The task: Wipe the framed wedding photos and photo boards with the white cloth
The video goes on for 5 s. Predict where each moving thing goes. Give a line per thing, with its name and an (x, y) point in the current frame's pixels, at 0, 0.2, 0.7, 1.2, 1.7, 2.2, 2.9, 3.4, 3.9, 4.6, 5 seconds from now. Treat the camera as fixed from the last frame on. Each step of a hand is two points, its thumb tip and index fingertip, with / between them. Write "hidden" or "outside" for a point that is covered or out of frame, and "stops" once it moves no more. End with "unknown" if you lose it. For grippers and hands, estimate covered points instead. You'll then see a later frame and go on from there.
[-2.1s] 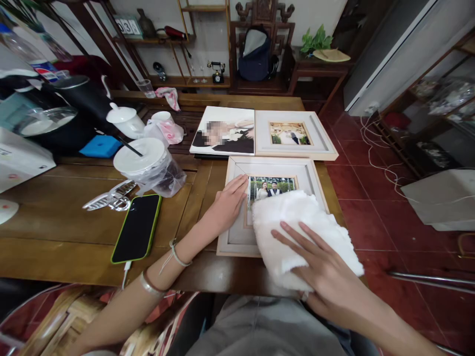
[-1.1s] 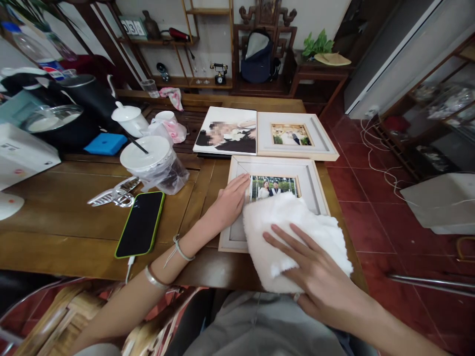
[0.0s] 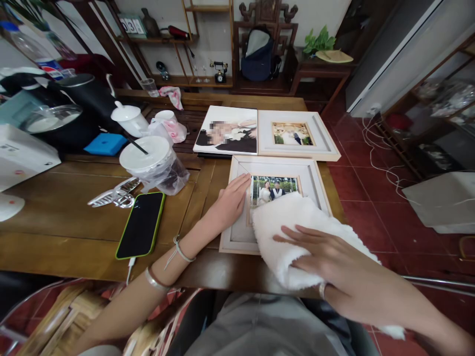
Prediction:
white cloth: (306, 240) (305, 208) (283, 189) (315, 228) (314, 143) (281, 163) (303, 159) (317, 233) (311, 186) (306, 248) (304, 169)
framed wedding photo of couple on a lawn: (272, 191) (262, 204) (259, 229) (261, 201) (277, 202) (276, 205) (276, 203) (267, 198) (274, 203) (274, 193) (277, 203)
right hand: (330, 280)/(292, 276) (304, 226)/(283, 213) (267, 215)/(254, 202) (317, 265)/(298, 263) (323, 178)/(315, 186) (290, 185)/(271, 184) (313, 184)/(302, 180) (302, 266)/(293, 256) (298, 199)/(285, 186) (308, 294)/(278, 278) (289, 184)/(276, 173)

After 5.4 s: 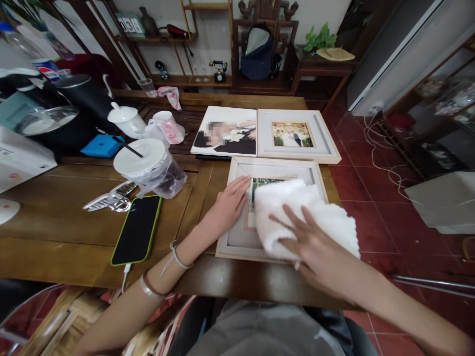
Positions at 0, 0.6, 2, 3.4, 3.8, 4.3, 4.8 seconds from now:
white cloth: (303, 220) (308, 183) (268, 198) (323, 224) (330, 246) (305, 254) (305, 254)
framed wedding photo of couple on a lawn: (256, 198) (274, 207) (293, 186) (269, 207) (264, 181) (294, 110) (304, 122)
left hand: (248, 196)/(254, 182) (247, 196)/(254, 182) (233, 181)/(241, 170) (242, 188)/(237, 187) (222, 163)/(212, 154) (242, 104)/(241, 108) (269, 116)/(263, 122)
right hand: (299, 255)/(275, 244) (294, 202)/(280, 189) (260, 238)/(241, 228) (337, 273)/(320, 270) (337, 294)/(334, 296) unknown

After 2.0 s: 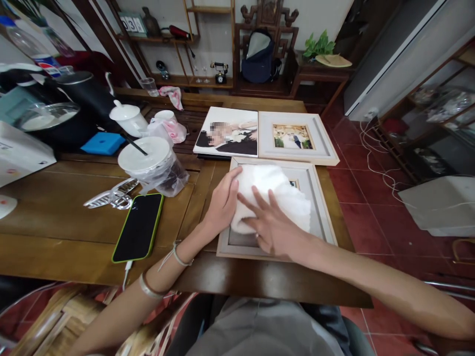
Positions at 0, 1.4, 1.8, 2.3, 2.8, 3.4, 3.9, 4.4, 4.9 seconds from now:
white cloth: (269, 198) (323, 223) (329, 245) (305, 253) (305, 253) (305, 253) (305, 253) (300, 252) (298, 250)
framed wedding photo of couple on a lawn: (295, 186) (269, 206) (262, 180) (292, 116) (303, 127) (297, 131) stops
left hand: (237, 180)/(244, 170) (245, 187)/(239, 187) (228, 162)/(217, 153) (246, 106)/(245, 110) (271, 119)/(265, 124) (266, 122)/(258, 124) (237, 115)/(227, 115) (213, 120)/(206, 128) (204, 101)/(199, 117)
right hand: (262, 236)/(243, 227) (336, 271)/(320, 268) (336, 291)/(333, 292) unknown

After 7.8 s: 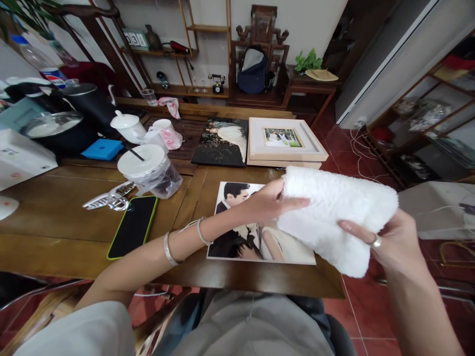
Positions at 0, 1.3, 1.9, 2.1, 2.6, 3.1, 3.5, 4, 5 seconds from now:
white cloth: (335, 216) (300, 209) (296, 199) (297, 199) (295, 190) (295, 190) (295, 190) (294, 190) (291, 187)
white photo board with couple close-up: (258, 227) (255, 221) (255, 211) (255, 211) (257, 211) (257, 211) (255, 210) (255, 211) (258, 206)
left hand: (313, 202)/(302, 198) (241, 200)/(240, 183) (239, 193)/(238, 177) (239, 195)/(239, 177) (236, 192)/(238, 177) (235, 191)/(237, 176) (234, 197)/(236, 182) (236, 196)/(237, 179) (232, 192)/(237, 180)
right hand: (338, 223)/(349, 205) (294, 237)/(296, 244) (289, 220)/(289, 229) (287, 221)/(288, 230) (285, 206)/(286, 211) (281, 206)/(283, 209) (280, 205)/(282, 209) (282, 206)/(282, 211) (280, 198)/(278, 200)

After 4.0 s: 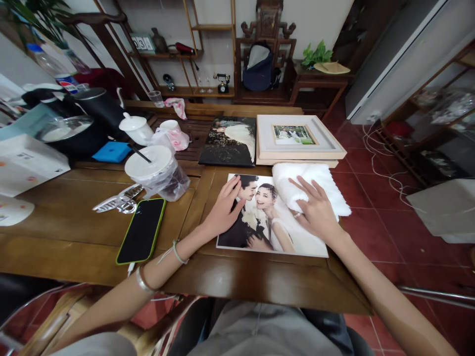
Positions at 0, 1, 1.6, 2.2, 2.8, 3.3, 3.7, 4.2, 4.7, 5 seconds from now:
white cloth: (309, 191) (306, 188) (302, 215) (299, 206) (289, 200) (287, 212) (287, 231) (284, 187) (288, 266) (283, 201)
white photo board with couple close-up: (267, 215) (269, 209) (261, 212) (261, 212) (260, 217) (246, 215) (264, 196) (265, 213) (261, 220) (258, 224)
right hand: (296, 209)/(297, 214) (294, 201)/(292, 202) (303, 253)/(299, 257) (293, 237)/(289, 241) (283, 224)/(279, 226) (283, 249)/(274, 250) (294, 270)/(280, 272) (272, 205)/(266, 205) (283, 308)/(273, 310) (276, 222)/(268, 223)

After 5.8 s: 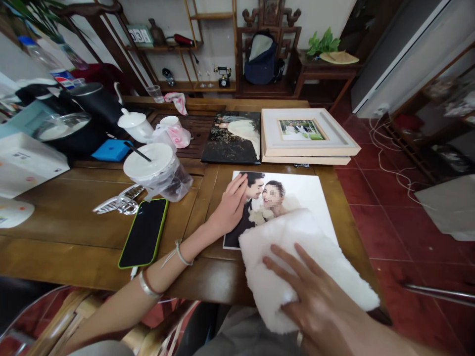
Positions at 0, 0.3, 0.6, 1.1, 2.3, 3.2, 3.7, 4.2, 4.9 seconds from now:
white cloth: (301, 270) (304, 200) (294, 198) (300, 246) (335, 224) (314, 202) (320, 190) (306, 188) (302, 188)
white photo board with couple close-up: (276, 206) (269, 216) (261, 222) (273, 197) (273, 211) (274, 212) stops
right hand: (290, 322)/(282, 319) (295, 221)/(286, 217) (272, 221)/(264, 212) (299, 292)/(291, 297) (323, 244)/(315, 247) (304, 220)/(292, 216) (302, 203)/(293, 203) (297, 200)/(294, 207) (288, 201)/(281, 200)

